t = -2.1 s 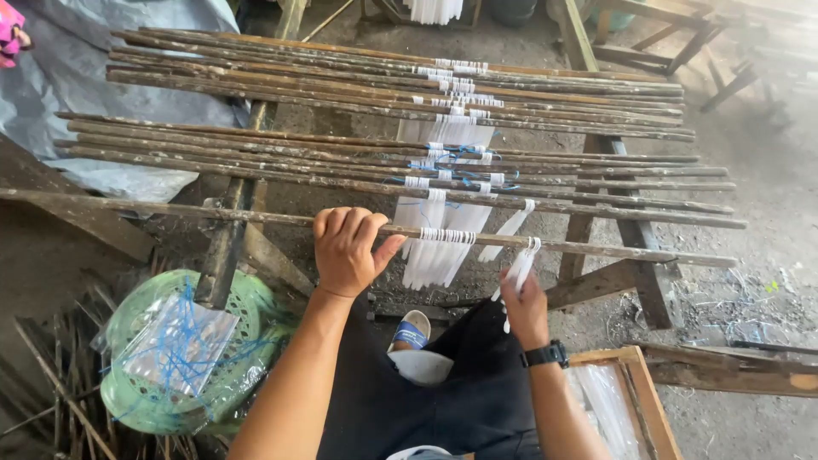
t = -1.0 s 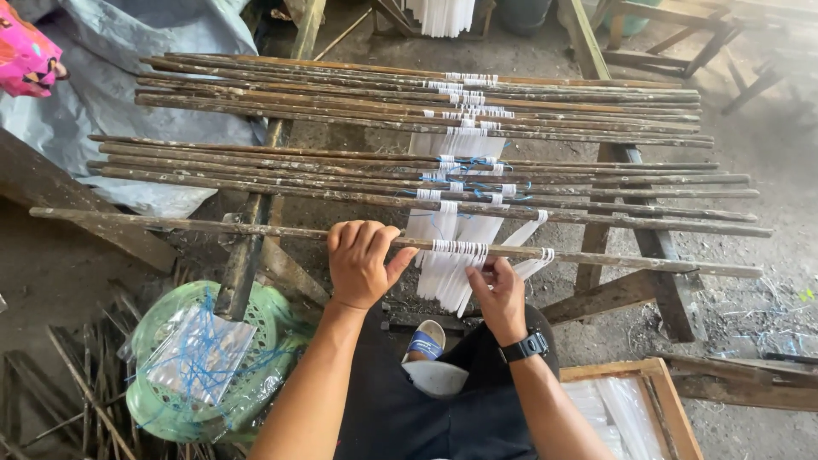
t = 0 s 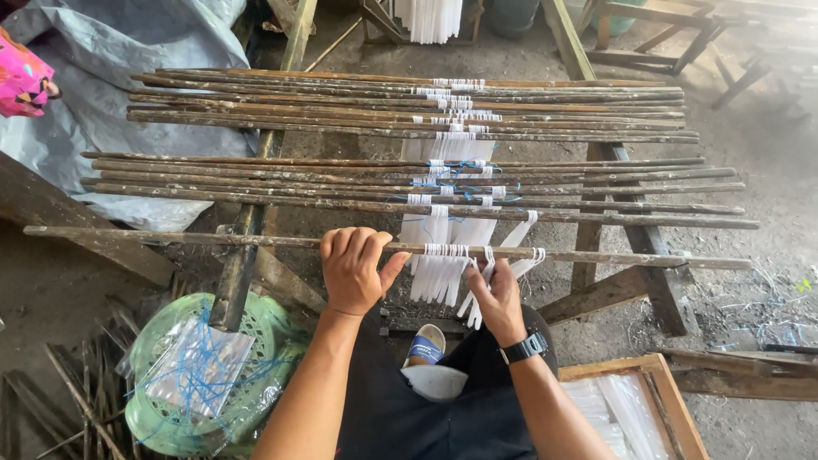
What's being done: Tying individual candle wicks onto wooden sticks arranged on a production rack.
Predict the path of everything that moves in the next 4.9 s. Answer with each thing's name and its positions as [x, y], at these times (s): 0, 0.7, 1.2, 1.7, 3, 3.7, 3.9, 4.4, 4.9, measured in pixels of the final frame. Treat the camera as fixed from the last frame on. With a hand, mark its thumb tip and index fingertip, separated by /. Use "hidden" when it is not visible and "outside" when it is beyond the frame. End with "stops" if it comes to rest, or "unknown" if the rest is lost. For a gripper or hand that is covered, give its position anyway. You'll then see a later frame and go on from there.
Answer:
wooden stick with hanging candles: [419, 208] [419, 208] [419, 208] [419, 208] [424, 199] [422, 199] [426, 188] [446, 156] [453, 166]
few white candles on looped wicks: [514, 238] [514, 238] [514, 238] [514, 238] [514, 238] [523, 224] [537, 220] [648, 200] [748, 202]
small bunch of white candles: [521, 267] [521, 267] [524, 276] [532, 281] stops
left hand: [407, 256]/[386, 241] [407, 258]/[386, 243] [409, 258]/[387, 244] [412, 261]/[391, 243] [408, 213]/[389, 198] [404, 212]/[387, 200] [404, 201]/[387, 189] [415, 172]/[396, 158] [417, 177]/[403, 163]
right hand: [475, 272]/[479, 276] [483, 294]/[475, 275] [504, 287]/[505, 273] [572, 260]/[572, 246] [549, 232]/[564, 222] [573, 191]/[575, 201] [597, 181]/[594, 188] outside outside

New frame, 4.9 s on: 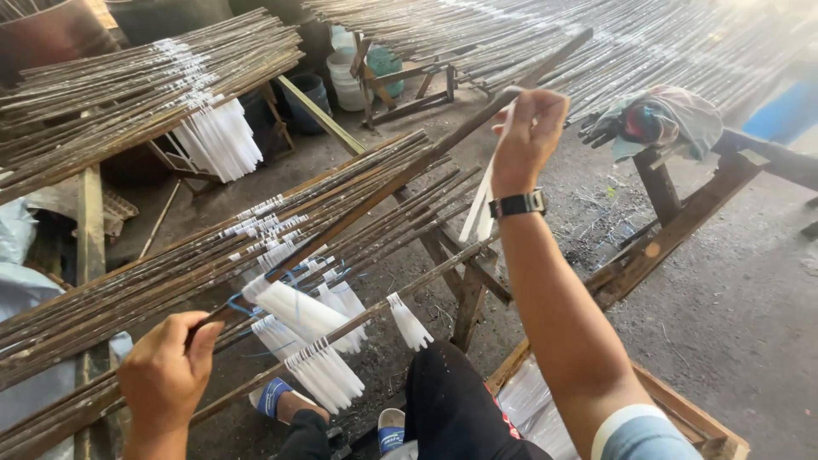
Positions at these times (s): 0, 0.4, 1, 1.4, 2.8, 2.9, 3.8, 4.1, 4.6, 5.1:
wooden stick with hanging candles: [253, 293] [252, 323] [258, 350] stops
few white candles on looped wicks: [486, 189] [566, 184] [549, 283] [546, 286] [560, 277] [560, 275] [543, 266] [499, 297] [411, 317] [411, 327]
small bunch of white candles: [409, 323] [409, 323] [409, 323] [409, 323] [409, 323] [409, 323] [409, 323] [409, 323] [409, 323] [392, 337]
left hand: [214, 326]/[201, 320] [232, 346]/[217, 343] [276, 379]/[262, 383] [272, 378]/[255, 379] [280, 373]/[260, 371] [281, 372]/[259, 370] [263, 376]/[246, 376] [268, 370]/[250, 371] [274, 365]/[256, 369] [279, 364]/[257, 373]
right hand: [524, 96]/[524, 100] [616, 89]/[617, 86] [558, 218]/[559, 222] [551, 217]/[554, 223] [553, 194]/[556, 196] [553, 191]/[556, 194] [556, 174]/[553, 177] [486, 214]/[478, 218] [397, 271]/[391, 272] [385, 318]/[386, 307]

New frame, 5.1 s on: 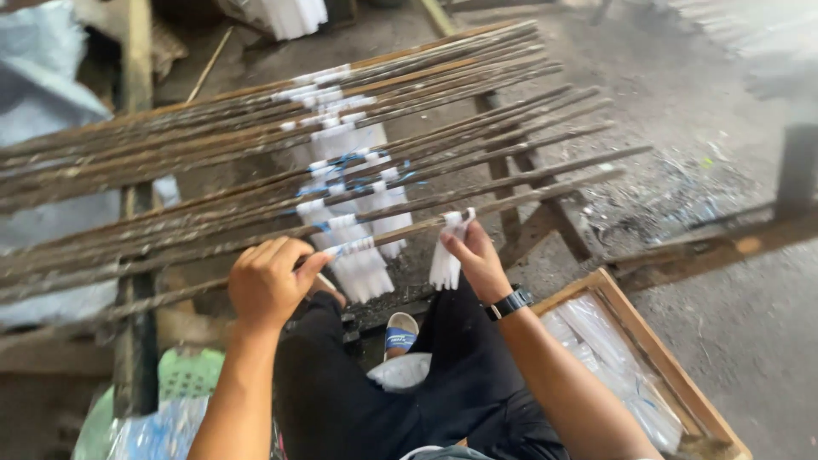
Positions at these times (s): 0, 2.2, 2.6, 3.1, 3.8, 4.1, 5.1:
wooden stick with hanging candles: [304, 259] [279, 278] stops
blue string piece: hidden hidden [125, 433] outside [171, 424] [324, 406] [391, 397]
left hand: [332, 254]/[306, 256] [172, 403]/[169, 404] [123, 418]/[121, 415] outside [166, 443]/[162, 447] [316, 404]/[315, 408] [383, 407]/[375, 376]

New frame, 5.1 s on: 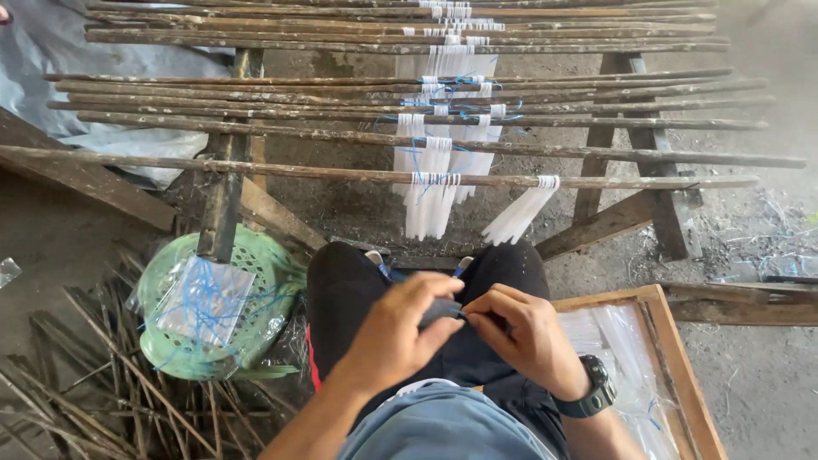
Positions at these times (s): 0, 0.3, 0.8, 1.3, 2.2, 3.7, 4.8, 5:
blue string piece: [461, 313] [465, 312] [465, 311] [479, 283] [479, 131] [455, 161] [534, 174] [537, 174]
left hand: [454, 318]/[454, 288] [451, 307]/[450, 317] [454, 313]/[453, 315] [453, 286]/[452, 295] [465, 132]/[463, 136] [457, 140]/[455, 142] [516, 174]/[514, 179] [519, 177]/[515, 180]
right hand: [471, 314]/[470, 319] [476, 315]/[471, 317] [481, 313]/[473, 313] [517, 275]/[511, 278] [590, 176]/[591, 169] [546, 173]/[556, 172] [544, 170]/[557, 179] [545, 171]/[555, 179]

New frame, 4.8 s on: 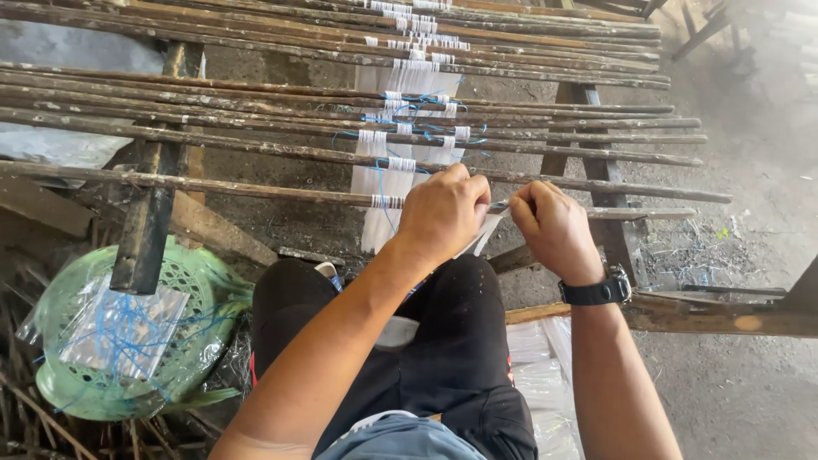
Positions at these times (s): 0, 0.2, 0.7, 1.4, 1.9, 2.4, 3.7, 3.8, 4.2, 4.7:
blue string piece: [498, 204] [501, 204] [500, 206] [501, 207] [501, 206] [505, 206] [508, 206] [511, 209] [539, 223] [615, 216]
left hand: [480, 204]/[479, 209] [484, 207]/[480, 210] [488, 210]/[482, 216] [487, 210]/[482, 216] [490, 203]/[486, 211] [494, 204]/[489, 211] [444, 203]/[441, 202] [420, 199]/[418, 199] [483, 185]/[463, 190] [615, 222]/[593, 220]
right hand: [508, 200]/[519, 209] [509, 201]/[518, 209] [508, 202]/[518, 211] [509, 203]/[516, 210] [509, 202]/[517, 211] [509, 201]/[517, 210] [576, 198]/[569, 201] [591, 204]/[588, 207] [611, 225]/[615, 228] [642, 212]/[631, 221]

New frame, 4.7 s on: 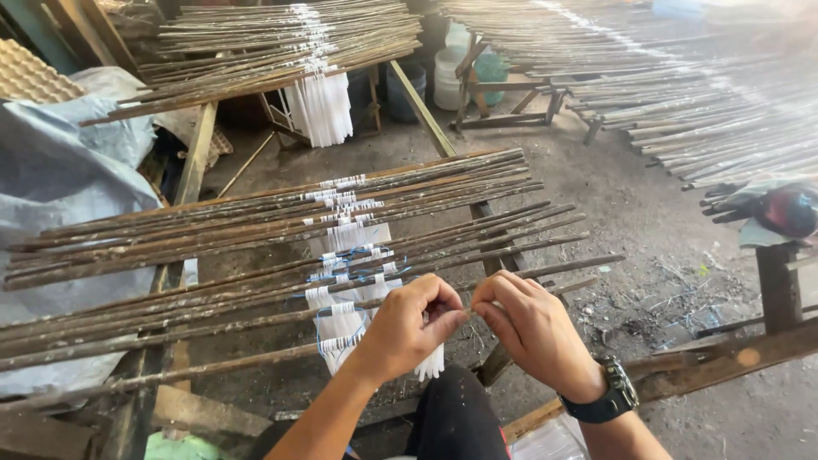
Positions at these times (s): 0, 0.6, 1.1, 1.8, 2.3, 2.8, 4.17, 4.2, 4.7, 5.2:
blue string piece: [467, 310] [456, 293] [439, 309] [440, 305] [436, 298] [452, 302] [446, 334] [446, 333] [458, 340] [451, 339]
left hand: [468, 315]/[457, 317] [452, 293]/[441, 296] [435, 300]/[428, 305] [438, 301]/[436, 300] [432, 297]/[429, 302] [447, 305]/[448, 304] [440, 336]/[436, 341] [442, 334]/[438, 339] [459, 335]/[452, 334] [448, 323]/[447, 337]
right hand: [478, 303]/[480, 310] [464, 287]/[462, 288] [433, 318]/[431, 314] [444, 316]/[441, 320] [447, 302]/[445, 310] [460, 301]/[456, 309] [454, 357]/[454, 363] [454, 355]/[455, 362] [464, 349]/[463, 360] [462, 335]/[462, 340]

